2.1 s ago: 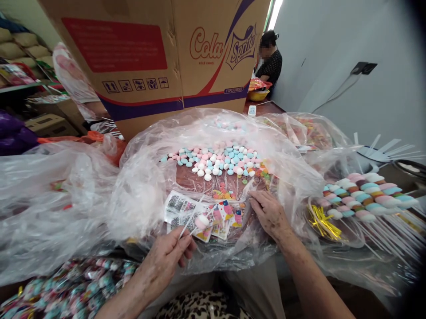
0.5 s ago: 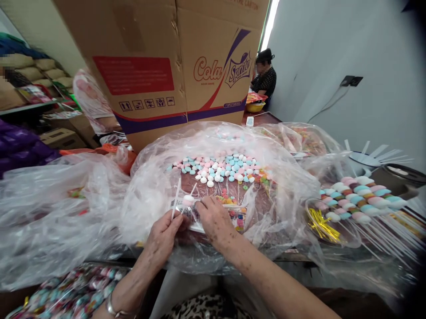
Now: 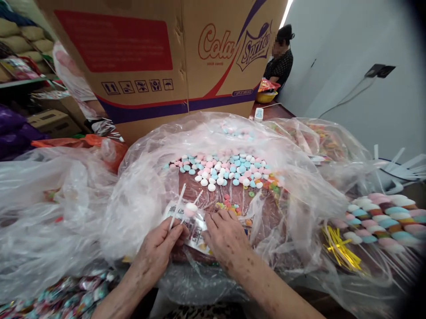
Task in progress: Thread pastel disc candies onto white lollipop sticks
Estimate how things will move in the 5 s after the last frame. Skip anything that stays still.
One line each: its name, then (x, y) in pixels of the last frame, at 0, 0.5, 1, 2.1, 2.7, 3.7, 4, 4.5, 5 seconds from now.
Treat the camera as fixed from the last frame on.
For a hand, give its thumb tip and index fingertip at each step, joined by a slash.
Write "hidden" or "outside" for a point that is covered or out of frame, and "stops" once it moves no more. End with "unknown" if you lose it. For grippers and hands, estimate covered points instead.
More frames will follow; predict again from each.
white stick threaded with pastel candies: (191, 210) (200, 202) (208, 188) (212, 194) stops
bare white lollipop sticks: (178, 206) (187, 199) (194, 188) (197, 196) stops
stack of colorful printed wrappers: (200, 232) (215, 238) stops
left hand: (186, 225)/(186, 235) (191, 214)/(193, 229) (203, 201)/(205, 215) (205, 206)/(204, 221) (204, 207)/(204, 221) (205, 206)/(205, 223) (207, 206)/(206, 221) (208, 207)/(206, 220) (207, 206)/(206, 216)
right hand: (204, 228)/(204, 223) (232, 204)/(226, 202) (236, 189)/(229, 192) (253, 182)/(247, 182) (241, 186)/(238, 189) (248, 177)/(242, 178) (243, 182)/(241, 184) (242, 182)/(238, 186) (232, 194)/(226, 195)

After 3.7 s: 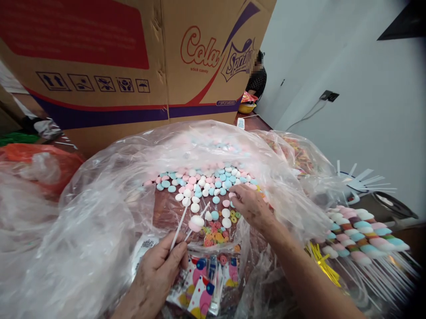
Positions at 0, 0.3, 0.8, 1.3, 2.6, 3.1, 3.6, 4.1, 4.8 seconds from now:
left hand: (187, 240)/(187, 261) (190, 241)/(188, 259) (190, 243)/(189, 257) (189, 241)/(188, 252) (185, 241)/(185, 254) (192, 244)/(187, 255) (192, 245)/(188, 258) (196, 251)/(190, 263) (196, 252)/(193, 264)
right hand: (234, 196)/(228, 196) (229, 200)/(227, 202) (227, 200)/(224, 204) (218, 215)/(211, 216) (221, 212)/(214, 212) (244, 202)/(237, 201) (259, 215)/(250, 212) (249, 215)/(245, 220) (238, 220)/(236, 227)

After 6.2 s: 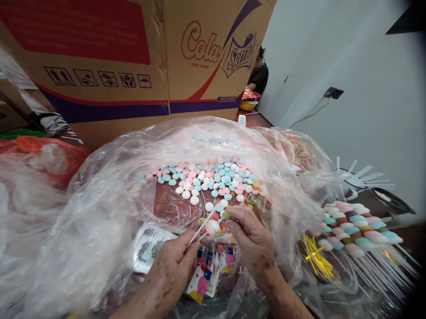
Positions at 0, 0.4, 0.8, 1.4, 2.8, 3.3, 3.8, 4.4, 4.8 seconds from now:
white stick threaded with pastel candies: (212, 228) (204, 224) (189, 218) (187, 219) (191, 223) (192, 222) (193, 224) (191, 224) (188, 220)
bare white lollipop sticks: (202, 227) (194, 220) (174, 216) (172, 219) (185, 220) (186, 220) (186, 223) (182, 219) (176, 217)
green gummy ring: (224, 215) (211, 217) (194, 210) (193, 210) (197, 215) (198, 214) (199, 215) (195, 219) (193, 212)
blue and white disc candy: hidden hidden (219, 207) (215, 204) (210, 200) (209, 202) (205, 205) (197, 214) (196, 206)
left hand: (201, 240)/(203, 256) (193, 237)/(199, 240) (180, 234)/(181, 248) (177, 236)/(178, 250) (179, 239)/(182, 252) (180, 238)/(183, 249) (184, 239)/(187, 251) (186, 235)/(189, 239) (186, 232)/(183, 248)
right hand: (230, 222)/(224, 214) (225, 221)/(215, 210) (220, 208)/(217, 210) (219, 205)/(213, 208) (212, 201)/(213, 197) (211, 204)/(206, 197) (209, 208)/(200, 198) (203, 221)/(190, 207) (238, 190)/(229, 184)

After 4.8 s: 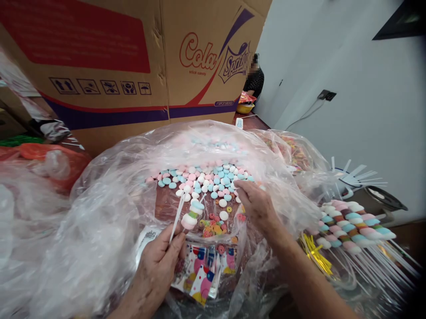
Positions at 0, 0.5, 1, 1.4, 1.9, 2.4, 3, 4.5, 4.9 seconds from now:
white stick threaded with pastel candies: (189, 222) (187, 225) (187, 226) (189, 228) (186, 227) (188, 227) (189, 230) (195, 241) (177, 230)
bare white lollipop sticks: (177, 219) (177, 222) (176, 222) (178, 224) (175, 222) (177, 222) (181, 225) (187, 232) (164, 223)
green gummy ring: (193, 214) (192, 218) (192, 219) (194, 221) (191, 220) (193, 220) (195, 222) (200, 235) (183, 223)
blue and white disc candy: (196, 208) (196, 212) (196, 213) (198, 214) (195, 214) (198, 214) (199, 216) (205, 229) (187, 216)
pink disc candy: hidden hidden (222, 204) (214, 203) (205, 205) stops
yellow gummy ring: hidden hidden hidden hidden (229, 209) (229, 209) hidden (211, 225) (192, 211)
left hand: (186, 234)/(184, 250) (183, 237)/(184, 249) (183, 239)/(184, 250) (185, 239)/(184, 255) (184, 239)/(184, 251) (185, 240)/(183, 255) (185, 241)/(184, 259) (186, 249)/(186, 265) (171, 241)/(170, 259)
right hand: (236, 191)/(228, 186) (243, 195)/(237, 195) (223, 203)/(222, 208) (216, 202)/(215, 206) (236, 201)/(231, 204) (234, 205)/(231, 207) (230, 208)/(227, 209) (216, 216)/(210, 211) (221, 204)/(218, 205)

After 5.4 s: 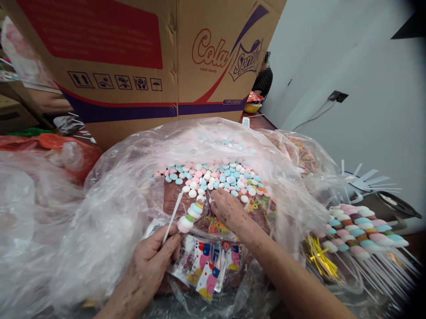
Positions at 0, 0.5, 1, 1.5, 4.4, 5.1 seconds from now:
white stick threaded with pastel candies: (185, 224) (184, 224) (185, 224) (190, 226) (384, 226) hidden
bare white lollipop sticks: (173, 217) (173, 218) (174, 218) (183, 218) hidden (201, 220)
right hand: (214, 202)/(211, 203) (223, 191)/(215, 190) (218, 199)/(214, 201) (218, 200)/(215, 199) (347, 231)/(337, 210) (254, 219)/(247, 219)

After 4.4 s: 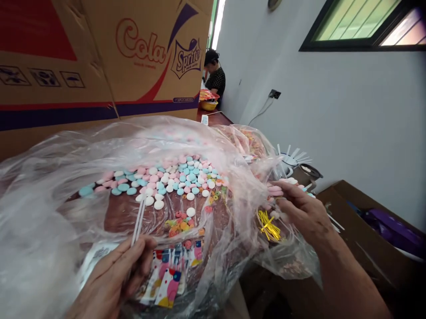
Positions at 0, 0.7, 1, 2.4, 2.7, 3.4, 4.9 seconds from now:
white stick threaded with pastel candies: (276, 192) hidden hidden (192, 212) (192, 212) (192, 212) hidden
bare white lollipop sticks: hidden (151, 229) (139, 229) (130, 225) (130, 227) (121, 226) (124, 229)
right hand: (276, 201)/(270, 186) (213, 211)/(208, 212) (209, 213)/(201, 210) (163, 199)/(158, 198) (161, 206)/(157, 208) (162, 187)/(155, 185) (158, 186)/(155, 184)

